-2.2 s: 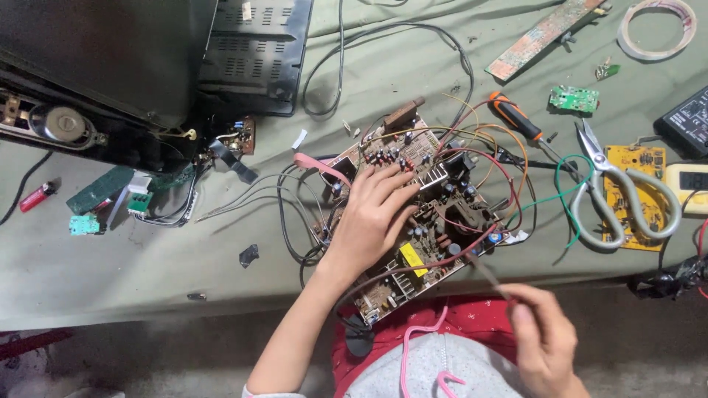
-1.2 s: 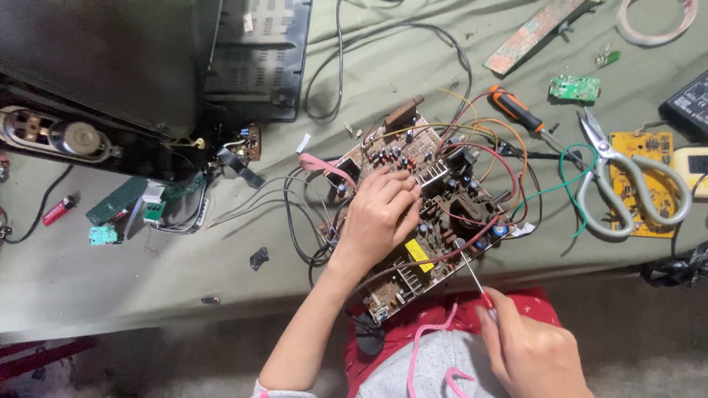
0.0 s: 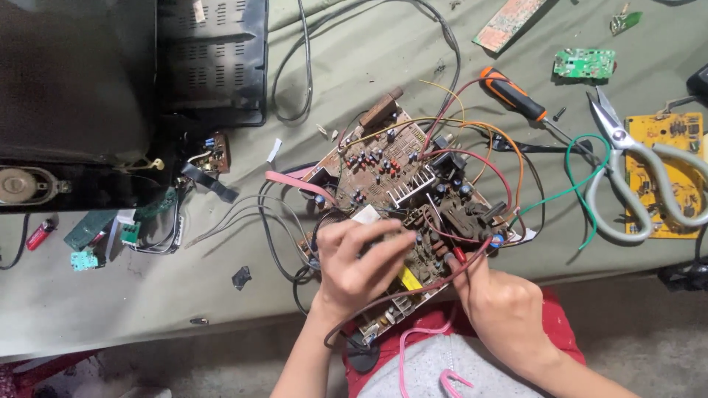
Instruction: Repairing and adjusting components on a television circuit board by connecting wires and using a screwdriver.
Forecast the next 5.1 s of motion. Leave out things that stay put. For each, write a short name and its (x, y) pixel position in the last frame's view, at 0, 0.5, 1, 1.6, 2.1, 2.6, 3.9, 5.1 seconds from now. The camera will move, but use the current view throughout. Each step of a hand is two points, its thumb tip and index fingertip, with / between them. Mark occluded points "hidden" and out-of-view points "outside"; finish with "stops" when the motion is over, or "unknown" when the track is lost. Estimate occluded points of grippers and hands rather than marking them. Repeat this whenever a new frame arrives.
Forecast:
television circuit board with wires: (400, 210) (399, 206) (400, 206) (404, 214) (397, 214) (397, 218) (417, 223) (409, 229)
red-handled screwdriver: (455, 245) (451, 251) (449, 251) (456, 249) (451, 239) (455, 246) (596, 121) (596, 121)
left hand: (410, 245)/(411, 235) (428, 251)/(446, 239) (434, 251)/(439, 241) (437, 280)/(441, 263) (442, 267)/(443, 260) (431, 275)/(433, 264) (408, 202)/(403, 193) (408, 209)/(402, 201)
right hand: (459, 262)/(475, 262) (459, 265)/(470, 257) (456, 270)/(470, 269) (463, 284)/(468, 274) (455, 264)/(459, 272) (471, 264)/(484, 308) (465, 167)/(451, 156) (430, 193)/(427, 176)

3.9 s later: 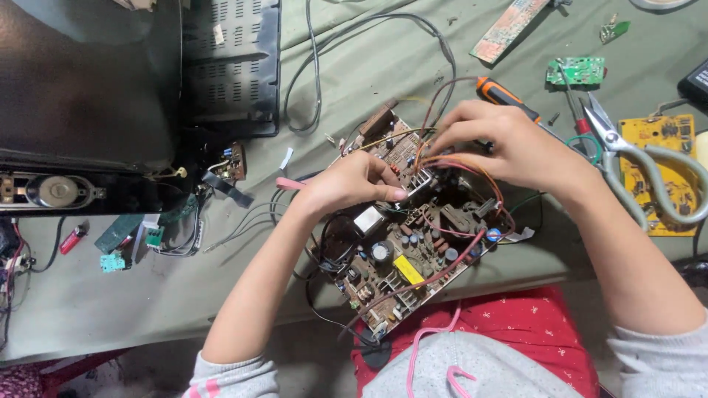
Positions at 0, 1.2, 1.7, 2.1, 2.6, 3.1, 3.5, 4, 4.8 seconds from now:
television circuit board with wires: (407, 217) (402, 224) (398, 218) (395, 215) (396, 223) (391, 244) (399, 252) (410, 258) (406, 205)
dark red anode cable with black suction cap: (374, 350) (374, 350) (374, 350) (374, 350) (374, 350) (346, 351) (344, 356) outside (326, 328)
left hand: (400, 198)/(396, 191) (401, 205)/(396, 199) (369, 196)/(374, 176) (329, 279)/(287, 244) (337, 270)/(324, 257) (329, 281)/(315, 273) (322, 292)/(315, 297) (281, 305)/(280, 309) (320, 234)/(321, 208)
right hand: (447, 161)/(434, 152) (418, 188)/(416, 172) (423, 186)/(410, 163) (443, 186)/(425, 151) (446, 187)/(426, 162) (470, 254)/(445, 230) (486, 303)/(481, 277) (559, 333)/(561, 281) (502, 204)/(490, 164)

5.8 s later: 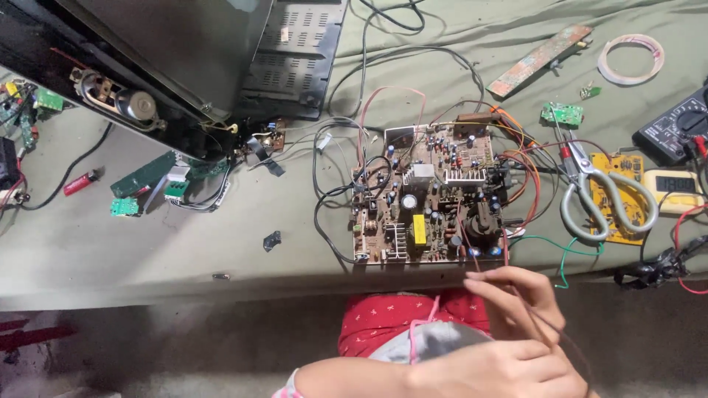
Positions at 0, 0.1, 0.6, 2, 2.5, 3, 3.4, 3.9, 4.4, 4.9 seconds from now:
dark red anode cable with black suction cap: (542, 326) (548, 318) (515, 372) (547, 315) (531, 319) (356, 226) (378, 137) (523, 69) (387, 103) (387, 103)
left hand: (548, 378)/(556, 374) (530, 374)/(538, 374) (489, 285)/(492, 270) (436, 118)/(437, 126) (430, 130)/(430, 137) (436, 175)/(438, 167) (435, 212)/(446, 203) (436, 209)/(441, 198) (436, 234)/(434, 214) (441, 250)/(435, 235)
right hand: (470, 297)/(466, 287) (485, 301)/(482, 287) (552, 274)/(552, 257) (552, 281)/(540, 247) (582, 332)/(543, 321) (459, 228)/(457, 165) (500, 120)/(480, 95) (555, 155)/(561, 128) (451, 250)/(455, 218) (453, 244)/(455, 232)

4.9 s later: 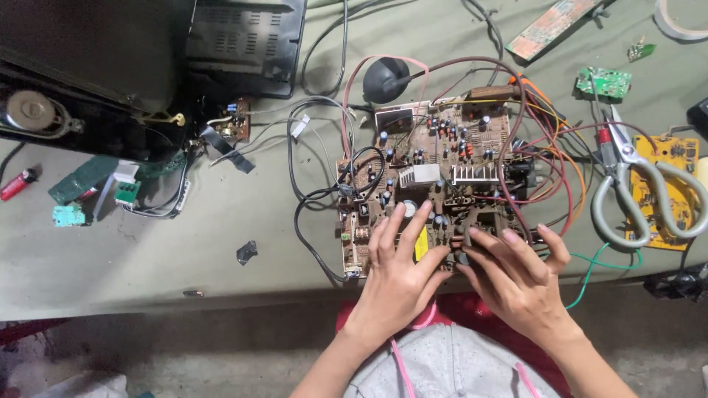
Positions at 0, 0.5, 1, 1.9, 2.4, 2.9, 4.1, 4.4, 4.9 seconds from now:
left hand: (451, 270)/(444, 250) (444, 266)/(439, 256) (449, 262)/(439, 250) (444, 262)/(446, 257) (463, 272)/(457, 259) (476, 263)/(471, 244) (484, 279)/(482, 250) (502, 275)/(493, 257) (501, 265)/(503, 251)
right hand: (467, 261)/(470, 248) (473, 278)/(472, 266) (463, 265)/(471, 261) (465, 257)/(474, 260) (494, 271)/(506, 263) (495, 278)/(501, 257) (511, 281)/(516, 260) (537, 276)/(542, 259) (525, 271)/(532, 257)

